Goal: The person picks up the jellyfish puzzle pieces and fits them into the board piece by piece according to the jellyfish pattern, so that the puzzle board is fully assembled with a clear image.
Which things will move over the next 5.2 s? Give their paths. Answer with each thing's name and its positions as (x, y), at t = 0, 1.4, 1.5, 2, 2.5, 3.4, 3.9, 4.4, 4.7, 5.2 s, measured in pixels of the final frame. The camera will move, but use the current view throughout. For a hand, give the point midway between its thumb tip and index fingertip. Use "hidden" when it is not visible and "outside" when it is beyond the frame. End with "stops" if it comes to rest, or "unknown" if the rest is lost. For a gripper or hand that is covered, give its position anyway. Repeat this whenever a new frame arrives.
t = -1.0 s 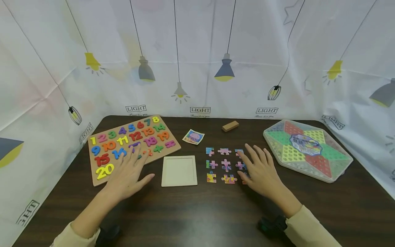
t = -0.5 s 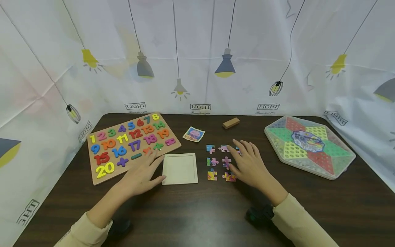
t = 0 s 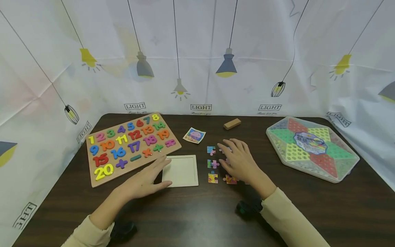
blue and pink corner puzzle piece: (211, 150) (211, 150) (211, 150) (211, 149) (210, 151) (205, 148) (195, 154) (184, 162) (181, 163) (174, 163)
right hand: (225, 151) (218, 148) (218, 149) (218, 149) (218, 150) (212, 148) (202, 155) (192, 161) (189, 161) (182, 161)

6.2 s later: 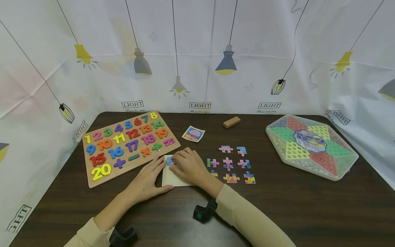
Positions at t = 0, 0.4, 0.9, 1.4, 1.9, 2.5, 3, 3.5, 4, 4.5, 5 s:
right hand: (179, 161) (179, 161) (181, 160) (191, 157) (208, 152) (226, 147) (231, 147) (233, 148) (234, 148) (235, 147) (234, 144)

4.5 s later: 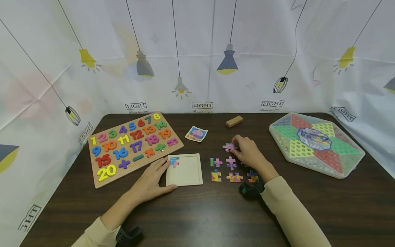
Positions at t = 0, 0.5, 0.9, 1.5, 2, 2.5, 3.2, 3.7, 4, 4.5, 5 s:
pink jellyfish-face puzzle piece: (229, 147) (228, 147) (225, 147) (211, 150) (201, 151) (193, 155) (184, 159) (182, 161) stops
right hand: (237, 146) (237, 143) (234, 144) (221, 146) (210, 148) (201, 152) (194, 154) (193, 156) (193, 156) stops

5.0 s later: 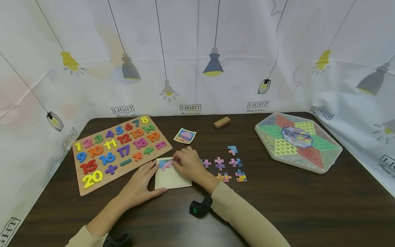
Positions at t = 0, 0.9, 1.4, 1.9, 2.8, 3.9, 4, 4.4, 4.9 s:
right hand: (180, 160) (180, 159) (181, 159) (184, 159) (221, 146) (237, 147) stops

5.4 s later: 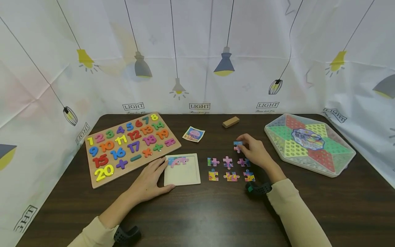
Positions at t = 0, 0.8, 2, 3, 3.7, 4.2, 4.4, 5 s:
blue corner puzzle piece with pink tab: (238, 146) (219, 147) (199, 156) (190, 160) stops
right hand: (243, 143) (225, 145) (206, 152) (199, 155) (197, 156) (197, 155) (197, 155) (200, 154)

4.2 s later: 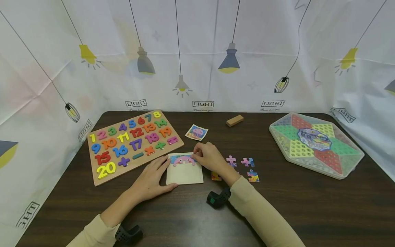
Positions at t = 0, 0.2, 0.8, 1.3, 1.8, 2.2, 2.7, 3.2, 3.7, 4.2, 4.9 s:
green and purple edge puzzle piece: (215, 162) (215, 162) (215, 162) (215, 162) (215, 162) (215, 161) (215, 161) (215, 161) (214, 161) (210, 160) (195, 162)
right hand: (200, 155) (200, 154) (203, 153) (216, 153) (222, 158) (222, 160) (223, 160) (222, 160) (221, 159) (217, 158) (204, 158)

